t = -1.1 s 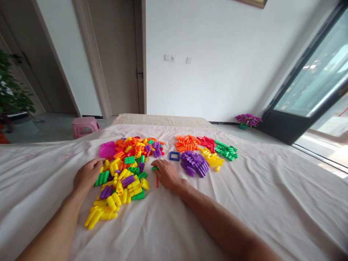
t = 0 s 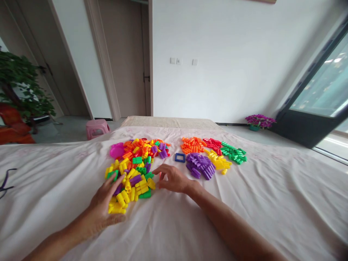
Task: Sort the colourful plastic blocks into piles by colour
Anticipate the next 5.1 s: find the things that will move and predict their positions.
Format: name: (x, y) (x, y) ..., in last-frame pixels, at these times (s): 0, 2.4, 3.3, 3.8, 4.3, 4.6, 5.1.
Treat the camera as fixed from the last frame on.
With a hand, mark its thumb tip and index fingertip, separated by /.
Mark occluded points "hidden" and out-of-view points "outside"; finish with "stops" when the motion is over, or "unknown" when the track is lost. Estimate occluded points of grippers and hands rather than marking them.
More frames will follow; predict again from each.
yellow block: hidden (153, 176) (159, 166) (215, 155) hidden hidden hidden
wide green block: (145, 194) (145, 194) (145, 194) (145, 194) (145, 194) (154, 181) (185, 147)
left hand: (124, 207)/(123, 175) (112, 162)/(111, 162) (115, 162)/(116, 162) stops

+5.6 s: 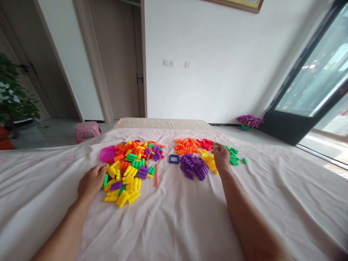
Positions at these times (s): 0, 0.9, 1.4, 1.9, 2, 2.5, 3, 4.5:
green block: (152, 170) (152, 177) (192, 145) hidden hidden hidden hidden hidden
wide purple block: (142, 173) (142, 173) (142, 173) (142, 173) (142, 173) (150, 182) (190, 157) hidden
right hand: (215, 147)/(215, 143) (155, 181)/(155, 176) (194, 147)/(194, 145) (211, 148)/(209, 144) (194, 150)/(190, 148) (154, 182)/(150, 178) (192, 151)/(190, 153) (173, 164)/(167, 156)

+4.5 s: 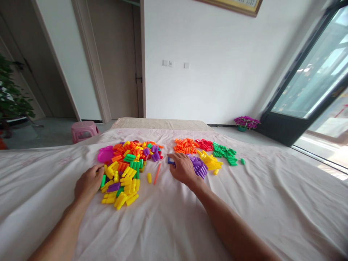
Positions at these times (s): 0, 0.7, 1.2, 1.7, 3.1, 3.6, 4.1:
purple block: (156, 156) (156, 163) (173, 167) hidden hidden hidden hidden
right hand: (173, 165)/(166, 156) (158, 160)/(154, 159) (173, 162)/(171, 161) (171, 165)/(171, 166) (202, 157)/(196, 151) (203, 158)/(201, 155) (204, 159)/(202, 155)

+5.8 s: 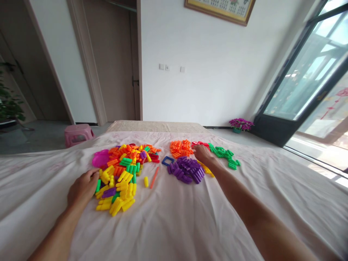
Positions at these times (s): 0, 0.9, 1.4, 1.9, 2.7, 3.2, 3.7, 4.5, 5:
single yellow peg block: (146, 182) (183, 166) (199, 159) hidden hidden hidden hidden hidden hidden
yellow block: hidden hidden (131, 190) (131, 190) (136, 197) (174, 160) (204, 156) hidden hidden
wide yellow block: hidden hidden hidden hidden (125, 186) (125, 186) (125, 186) (125, 186) (127, 193)
thin orange stick: (154, 178) (160, 175) (163, 185) stops
right hand: (194, 153)/(192, 152) (144, 190)/(140, 186) (203, 159)/(200, 154) (155, 180)/(151, 172) (135, 205)/(137, 193) (175, 165)/(172, 157) (206, 157)/(206, 152) (139, 200)/(132, 181) (136, 200)/(130, 186)

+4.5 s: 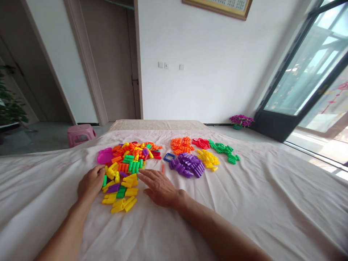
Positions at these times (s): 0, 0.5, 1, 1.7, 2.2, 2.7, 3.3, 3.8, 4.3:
wide yellow block: (130, 181) (132, 187) (134, 191) (172, 157) (210, 156) hidden hidden hidden hidden
yellow two-peg block: (131, 192) (131, 192) (131, 192) (131, 192) (131, 192) (131, 192) (148, 185) (205, 151) hidden
right hand: (144, 193)/(136, 175) (141, 192)/(134, 180) (137, 203)/(130, 183) (173, 160)/(171, 153) (211, 155)/(213, 152) (173, 163)/(166, 159) (150, 187)/(146, 183) (206, 153)/(206, 148) (162, 172)/(155, 167)

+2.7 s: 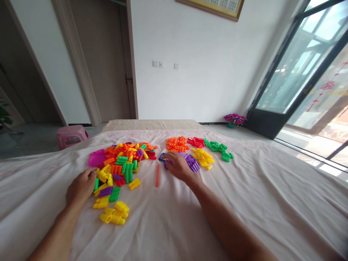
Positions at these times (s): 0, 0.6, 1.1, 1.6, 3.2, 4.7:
yellow two-peg block: (134, 184) (141, 187) (200, 150) hidden hidden hidden
bunch of yellow blocks: (115, 214) (115, 214) (115, 214) (115, 214) (133, 193) (217, 170)
right hand: (168, 163)/(161, 159) (145, 189)/(140, 184) (201, 152)/(201, 147) (156, 173)/(149, 167) (136, 200)/(131, 188) (139, 175)/(133, 165)

